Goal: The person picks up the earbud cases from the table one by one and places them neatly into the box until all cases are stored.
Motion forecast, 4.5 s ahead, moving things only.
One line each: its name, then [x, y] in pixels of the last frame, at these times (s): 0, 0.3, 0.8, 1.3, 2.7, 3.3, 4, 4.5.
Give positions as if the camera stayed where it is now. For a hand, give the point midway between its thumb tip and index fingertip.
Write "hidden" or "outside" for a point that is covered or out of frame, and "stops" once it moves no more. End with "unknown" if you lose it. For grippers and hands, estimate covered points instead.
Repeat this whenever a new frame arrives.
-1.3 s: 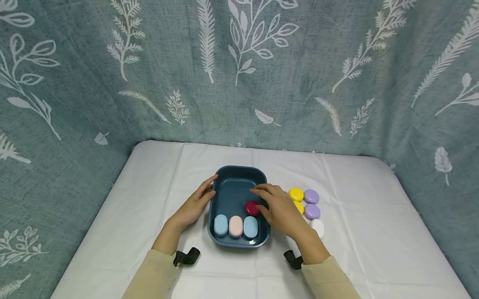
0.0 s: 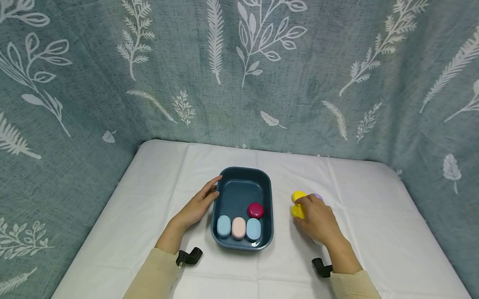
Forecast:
round yellow earbud case: [299, 212] [298, 212] [297, 212] [294, 209] [255, 200] [245, 204] [242, 206] [241, 206]
right hand: [299, 208] [299, 210] [297, 212] [293, 207] [255, 199] [246, 202] [245, 205] [244, 206]

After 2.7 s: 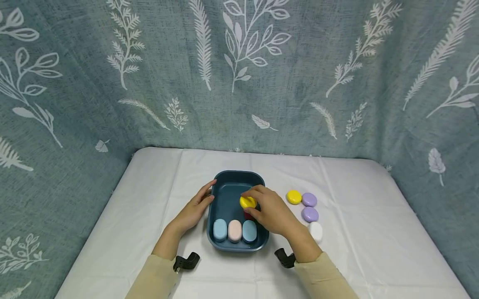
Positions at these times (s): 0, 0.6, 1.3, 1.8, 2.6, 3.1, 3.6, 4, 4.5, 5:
round yellow earbud case: [248, 202] [239, 206] [236, 208] stops
right hand: [248, 201] [240, 204] [239, 207] [239, 208] [239, 207] [242, 205] [260, 193] [277, 186] [289, 188] [292, 193]

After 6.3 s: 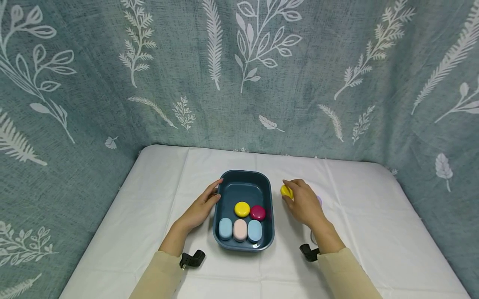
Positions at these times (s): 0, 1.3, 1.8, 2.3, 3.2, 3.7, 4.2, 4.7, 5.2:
round yellow earbud case: [287, 192] [252, 195] [242, 199] [234, 203] [227, 207] stops
right hand: [287, 187] [252, 192] [244, 196] [235, 200] [229, 203] [230, 204] [234, 204] [252, 196] [283, 193]

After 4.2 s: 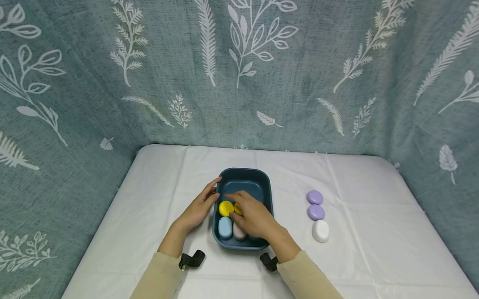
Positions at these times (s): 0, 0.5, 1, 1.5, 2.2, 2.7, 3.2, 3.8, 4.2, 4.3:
round purple earbud case: [316, 212] [316, 212] [316, 212] [316, 212] [314, 210] [309, 204] [295, 196] [275, 187] [263, 187] [260, 189]
right hand: [233, 202] [250, 194] [282, 190] [310, 199] [314, 206] [308, 200] [295, 191] [274, 185] [263, 185] [260, 186]

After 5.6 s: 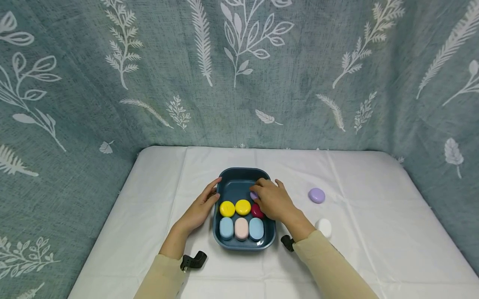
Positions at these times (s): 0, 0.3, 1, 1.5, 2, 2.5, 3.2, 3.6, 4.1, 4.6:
round purple earbud case: [317, 195] [317, 195] [317, 195] [317, 195] [317, 195] [315, 195] [313, 194] [312, 193] [306, 193] [294, 184]
right hand: [257, 193] [257, 193] [257, 192] [261, 188] [275, 180] [295, 181] [312, 191] [312, 190] [306, 188] [293, 181]

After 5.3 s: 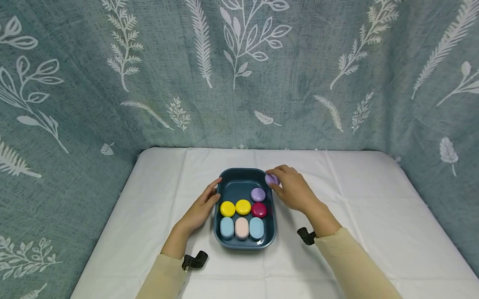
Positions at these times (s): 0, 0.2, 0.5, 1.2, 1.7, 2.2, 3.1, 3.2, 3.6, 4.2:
round purple earbud case: [272, 179] [264, 181] [255, 184] [243, 191] stops
right hand: [272, 178] [265, 179] [256, 183] [245, 190] [244, 191] [245, 191] [265, 188] [268, 188] [284, 191] [305, 208]

